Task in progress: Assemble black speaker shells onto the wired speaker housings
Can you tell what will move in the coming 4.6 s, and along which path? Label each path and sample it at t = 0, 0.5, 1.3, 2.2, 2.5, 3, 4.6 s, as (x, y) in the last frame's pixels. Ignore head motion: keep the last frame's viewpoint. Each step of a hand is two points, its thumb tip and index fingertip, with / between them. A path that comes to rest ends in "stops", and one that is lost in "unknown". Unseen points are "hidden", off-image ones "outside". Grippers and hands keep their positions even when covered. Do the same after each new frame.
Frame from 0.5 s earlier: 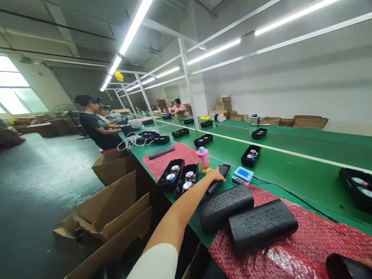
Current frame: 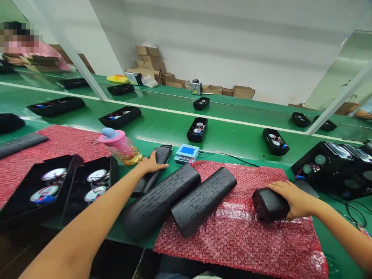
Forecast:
black speaker shell: (153, 169) (147, 164) stops
black speaker shell: (271, 205) (271, 206) (281, 201) stops
wired speaker housing: (197, 129) (197, 129) (204, 129) (215, 129) (217, 130) (218, 131) (227, 131)
wired speaker housing: (276, 141) (276, 141) (276, 141) (255, 137) (257, 139) (260, 140) hidden
left hand: (167, 164)/(151, 151) (181, 142)/(174, 129) (209, 130)/(206, 128) (218, 135)/(217, 132) (223, 132)/(220, 134) (228, 129)/(221, 132) (225, 127)/(229, 126)
right hand: (288, 217)/(266, 187) (289, 218)/(266, 188) (271, 176)/(265, 170) (246, 138)/(243, 134) (263, 147)/(259, 144) (253, 132)/(255, 140) unknown

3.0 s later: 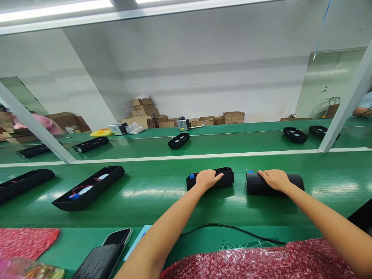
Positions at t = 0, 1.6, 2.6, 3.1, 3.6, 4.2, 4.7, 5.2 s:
wired speaker housing: (210, 179) (222, 174) (231, 173) (220, 167) (277, 205) (296, 232) (291, 229) (294, 231)
wired speaker housing: (274, 184) hidden hidden (311, 186) hidden hidden hidden hidden
left hand: (222, 173)/(214, 179) (218, 170)/(224, 165) (226, 170)/(232, 166) (218, 173)/(225, 165) (291, 249)/(310, 235) (321, 271)/(323, 252) outside/(326, 258) outside/(326, 263)

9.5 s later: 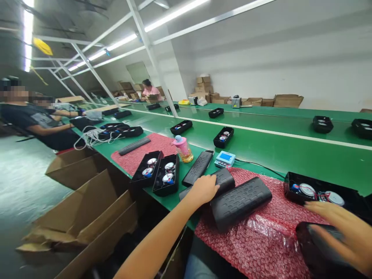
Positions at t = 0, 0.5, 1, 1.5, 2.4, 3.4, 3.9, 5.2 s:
assembled black speaker: (215, 184) (209, 184) (207, 182) (206, 183) (204, 183) (203, 184) (206, 183) (207, 181)
assembled black speaker: (241, 203) (233, 199) (233, 198) (233, 198) (230, 194) (229, 197) hidden (233, 190)
left hand: (221, 186)/(217, 180) (213, 183)/(209, 175) (212, 182)/(208, 172) (205, 188)/(208, 168) (201, 186)/(208, 168) (201, 190)/(207, 169) (200, 190)/(207, 169) (204, 186)/(209, 168)
right hand: (299, 222)/(285, 204) (255, 203)/(238, 184) (254, 200)/(236, 182) (254, 200)/(236, 182) (250, 198)/(234, 181) (238, 206)/(232, 188) unknown

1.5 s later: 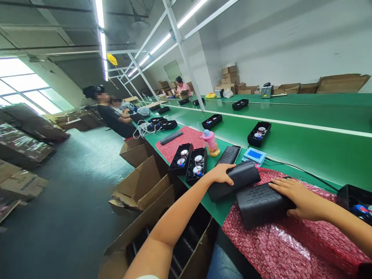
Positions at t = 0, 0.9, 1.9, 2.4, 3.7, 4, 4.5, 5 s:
assembled black speaker: (234, 181) (235, 175) (225, 178) (228, 179) (238, 177) stops
assembled black speaker: (266, 203) (262, 197) (260, 201) hidden (266, 193) stops
right hand: (292, 211)/(269, 185) (288, 208)/(267, 184) (271, 214)/(264, 192) unknown

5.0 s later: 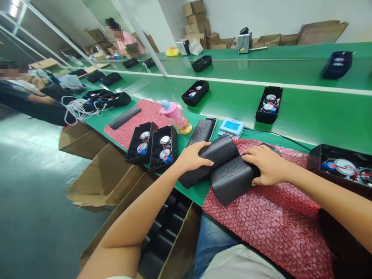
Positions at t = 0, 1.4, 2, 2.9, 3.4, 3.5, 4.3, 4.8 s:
black speaker shell: (201, 133) (201, 133) (201, 133) (201, 133) (201, 133) (201, 133) (200, 138) (271, 229)
black speaker shell: hidden outside outside outside (351, 274) (281, 227) (225, 195) (225, 195)
assembled black speaker: (209, 160) (220, 87) (246, 98) (264, 104) stops
assembled black speaker: (241, 175) outside (346, 111) outside stops
wired speaker housing: hidden hidden hidden outside outside outside (273, 231) outside
left hand: (211, 162)/(210, 144) (221, 106)/(209, 64) (252, 104)/(244, 84) outside (314, 251)/(338, 200) (278, 221)/(286, 172) (202, 146)/(197, 133) (229, 200)/(300, 276)
right hand: (253, 183)/(244, 164) (360, 103)/outside (337, 116)/(361, 98) outside unknown

